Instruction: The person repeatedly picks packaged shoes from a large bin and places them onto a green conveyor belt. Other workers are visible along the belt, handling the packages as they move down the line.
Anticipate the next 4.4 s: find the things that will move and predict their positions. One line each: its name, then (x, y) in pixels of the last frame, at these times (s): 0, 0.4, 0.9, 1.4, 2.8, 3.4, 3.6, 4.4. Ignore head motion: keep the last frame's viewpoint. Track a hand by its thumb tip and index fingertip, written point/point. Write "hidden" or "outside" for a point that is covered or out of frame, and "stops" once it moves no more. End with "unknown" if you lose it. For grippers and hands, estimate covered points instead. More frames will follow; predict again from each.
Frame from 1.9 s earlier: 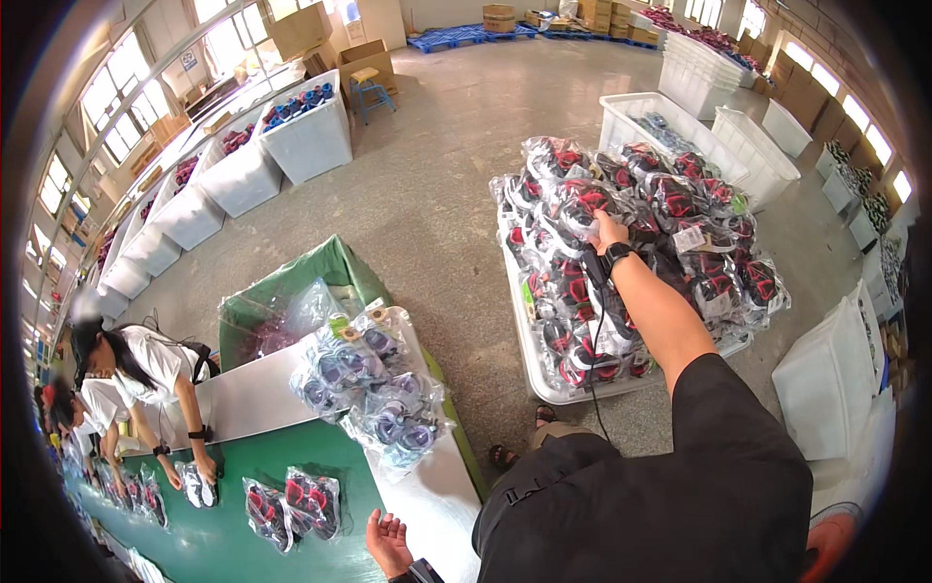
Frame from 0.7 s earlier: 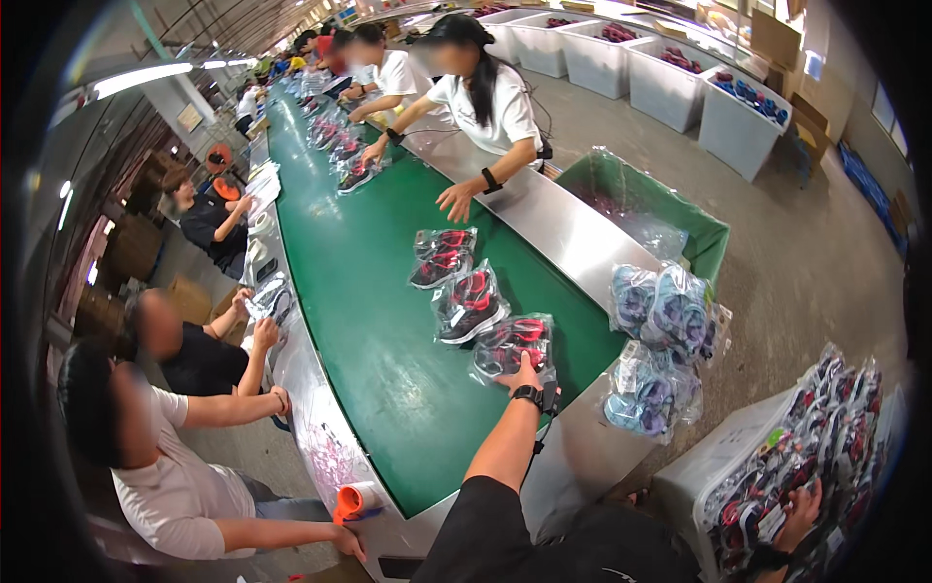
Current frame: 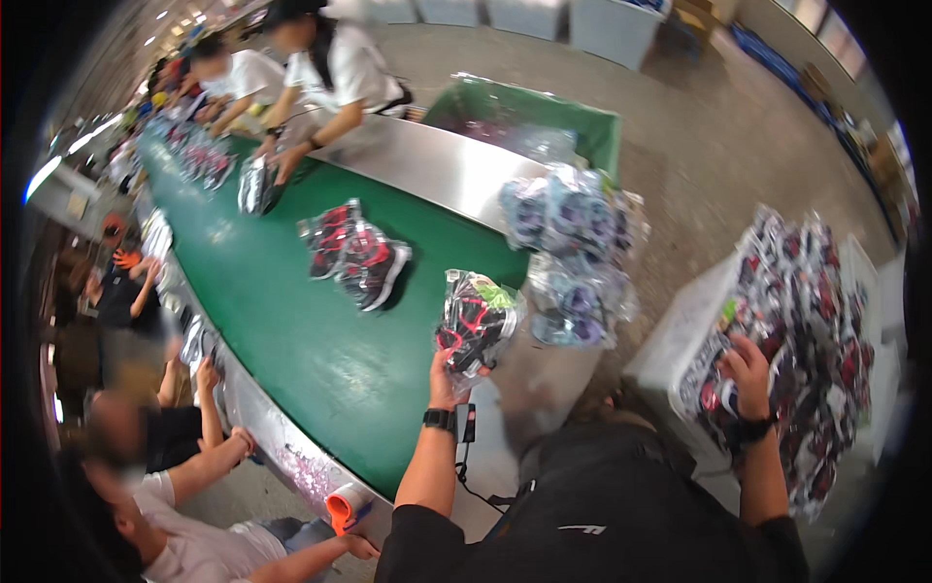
bagged black and red shoes: (478, 324) (597, 361) (736, 379) (788, 389) stops
bagged black and red shoes: hidden hidden hidden hidden (353, 381) (350, 381) (353, 385) (398, 365)
left hand: (447, 348)/(464, 335) (539, 371)/(542, 342) (603, 373)/(610, 356) (559, 364)/(564, 354) (523, 354)/(523, 347) (344, 401)/(323, 415) (331, 402)/(308, 410) (381, 387)/(393, 378)
right hand: (731, 354)/(730, 338) (660, 370)/(654, 348) (763, 400)/(759, 374) (785, 412)/(774, 414) (790, 420)/(783, 426) (741, 435)/(736, 435) (740, 427)/(735, 426) (702, 402)/(697, 398)

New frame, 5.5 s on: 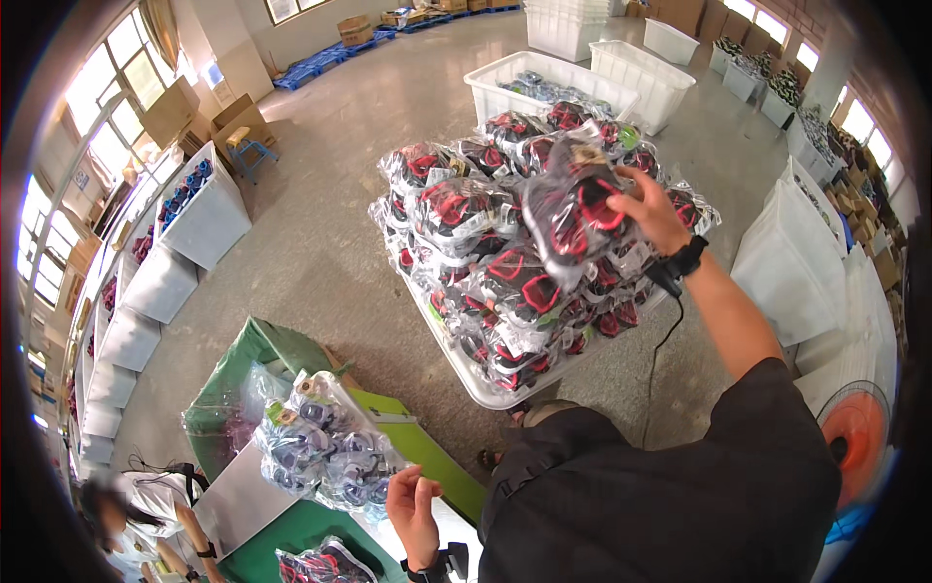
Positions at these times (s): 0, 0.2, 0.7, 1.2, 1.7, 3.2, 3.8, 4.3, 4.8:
bagged black and red shoes: (577, 211) (599, 194) (590, 218) stops
bagged black and red shoes: (339, 566) (339, 566) (339, 566) (354, 552) (368, 546) (510, 408) (495, 115) (489, 147) (489, 147)
left hand: (424, 480)/(420, 469) (412, 490)/(410, 481) (405, 517)/(404, 511) (367, 560)/(357, 567) (349, 546)/(363, 528) (477, 452)/(461, 397) (401, 458)/(395, 447) (428, 529)/(422, 520) (425, 528)/(422, 524)
right hand: (612, 202)/(610, 176) (621, 185)/(616, 164) (619, 206)/(626, 183) (623, 223)/(617, 198) (560, 300)/(538, 269) (499, 343)/(476, 337) (537, 84)/(532, 95) (530, 129)/(539, 140) (575, 133)/(563, 137)

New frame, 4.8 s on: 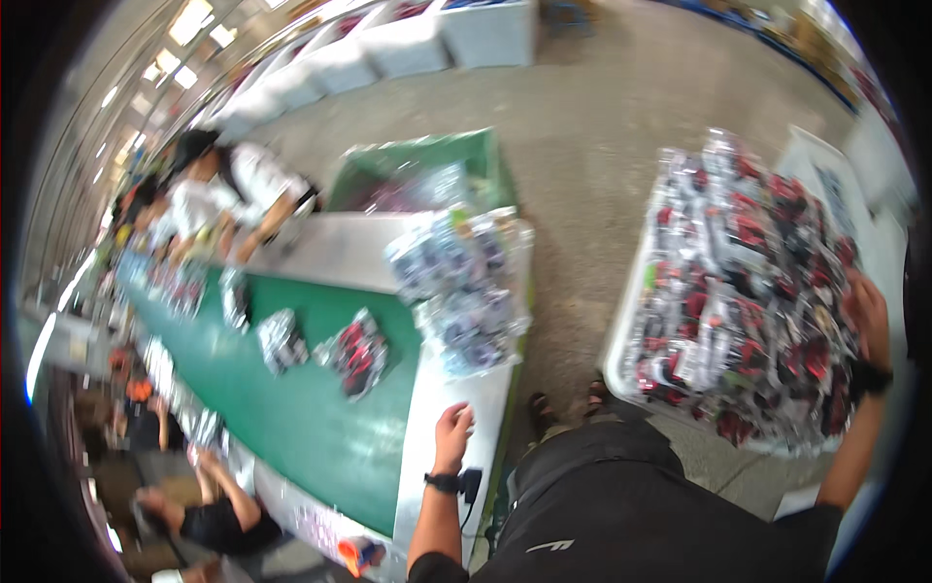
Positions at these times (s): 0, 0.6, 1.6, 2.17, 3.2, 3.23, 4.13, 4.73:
bagged black and red shoes: (355, 354) (371, 354) (386, 347) (499, 414) (750, 297) stops
bagged black and red shoes: (281, 341) (281, 341) (281, 341) (281, 341) (281, 341) (281, 341) (281, 341) (303, 356)
left hand: (468, 411)/(466, 405) (380, 375)/(387, 383) (377, 373)/(384, 375) (455, 384)/(465, 387) (434, 386)/(445, 380) (433, 388)/(443, 381) (386, 388)/(389, 387) (316, 359)/(308, 368)
right hand: (858, 285)/(848, 275) (723, 424)/(723, 384) (667, 413)/(663, 381) (530, 437)/(490, 430) (729, 310)/(753, 271) (730, 309)/(753, 272) (616, 420)/(613, 396) (666, 413)/(667, 402)

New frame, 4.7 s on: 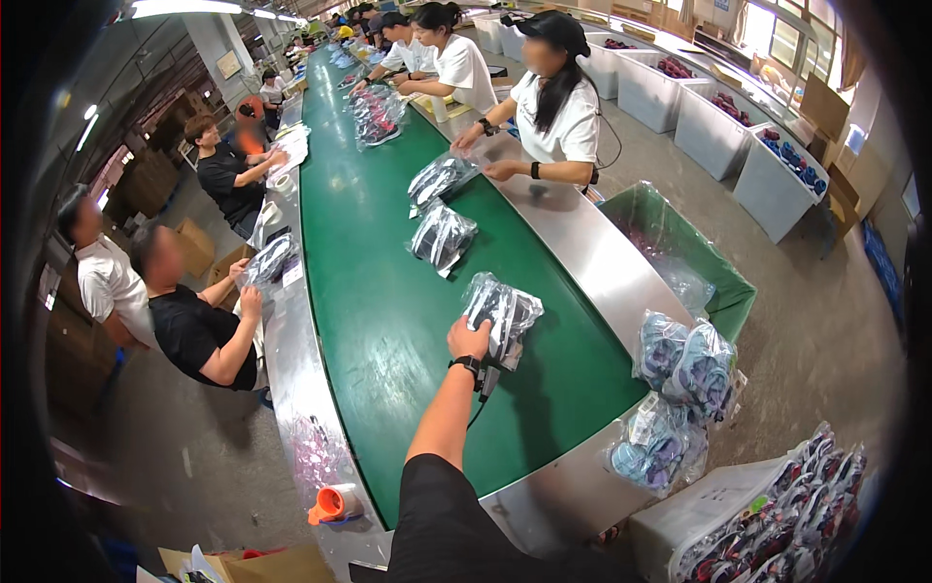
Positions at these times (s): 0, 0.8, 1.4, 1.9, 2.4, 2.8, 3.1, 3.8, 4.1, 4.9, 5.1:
bagged black and red shoes: (499, 318) (525, 348) (556, 419) (639, 477) (713, 526) (746, 568) (777, 582) hidden hidden hidden hidden
left hand: (486, 321)/(463, 317) (519, 384)/(489, 364) (544, 426)/(512, 400) (606, 466)/(600, 433) (695, 512)/(686, 488) (724, 539)/(728, 510) (775, 567)/(783, 537) (722, 558)/(728, 535) (632, 537)/(633, 518) (562, 490)/(553, 470) (492, 458)/(477, 441)
right hand: outside outside outside/(661, 577) (691, 570)/(699, 558) (751, 580)/(776, 556) outside outside unknown

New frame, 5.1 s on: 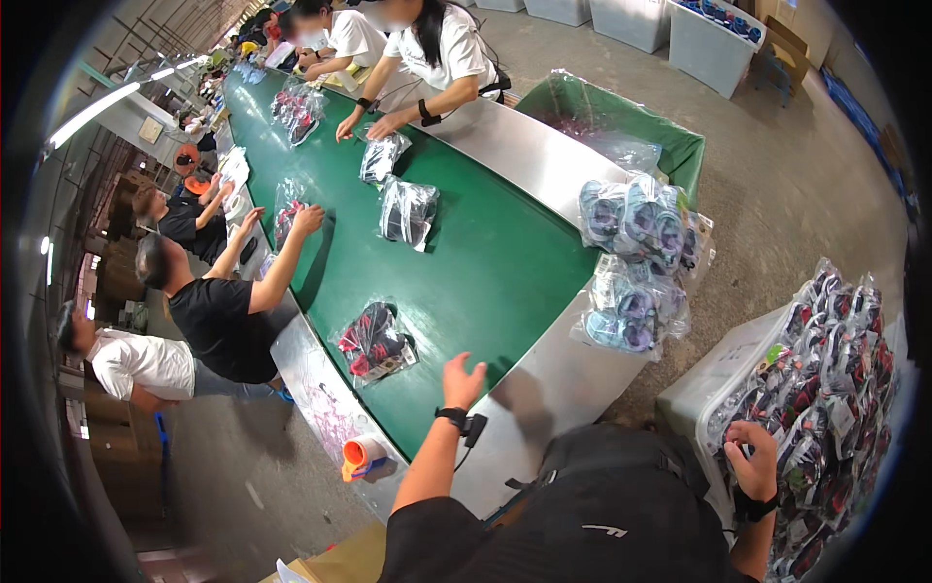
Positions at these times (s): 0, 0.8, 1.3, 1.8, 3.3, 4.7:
bagged black and red shoes: (374, 341) (399, 336) hidden hidden (836, 527) (871, 319)
left hand: (482, 365)/(465, 354) (394, 358)/(385, 359) (533, 335)/(525, 330) (544, 330)/(548, 326) (811, 493)/(821, 454) (576, 400)/(571, 389)
right hand: (732, 450)/(738, 429) (685, 448)/(692, 429) (673, 448)/(681, 434) (692, 451)/(700, 437) (837, 500)/(839, 465) (871, 359)/(868, 358)

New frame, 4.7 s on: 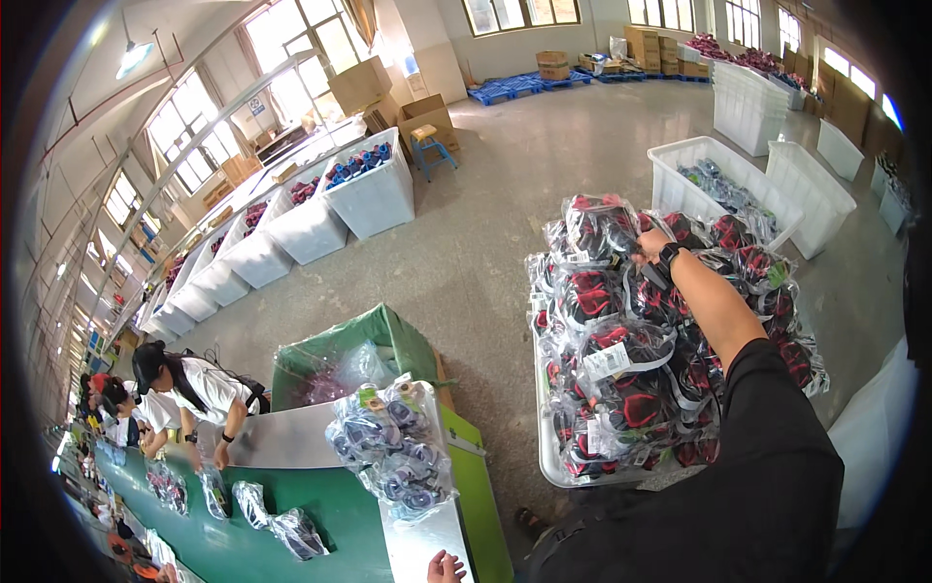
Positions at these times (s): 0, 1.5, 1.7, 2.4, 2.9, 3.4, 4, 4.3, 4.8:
bagged black and red shoes: (299, 533) (299, 533) (299, 533) (351, 527) (413, 550) (396, 535) (520, 532) (596, 478) (671, 221)
left hand: (442, 559)/(442, 553) (396, 562)/(391, 562) (355, 556)/(349, 558) (348, 542)/(342, 550) (392, 574)/(393, 572) (375, 559)/(371, 539) (465, 545)/(475, 483) (520, 477)/(513, 421) (450, 501)/(446, 490)
right hand: (635, 242)/(632, 245) (582, 428)/(567, 412) (545, 474)/(534, 457) (503, 499)/(499, 490) (502, 507)/(493, 496) (501, 502)/(491, 489) (532, 492)/(526, 477) (623, 423)/(626, 412) (712, 219)/(706, 227)

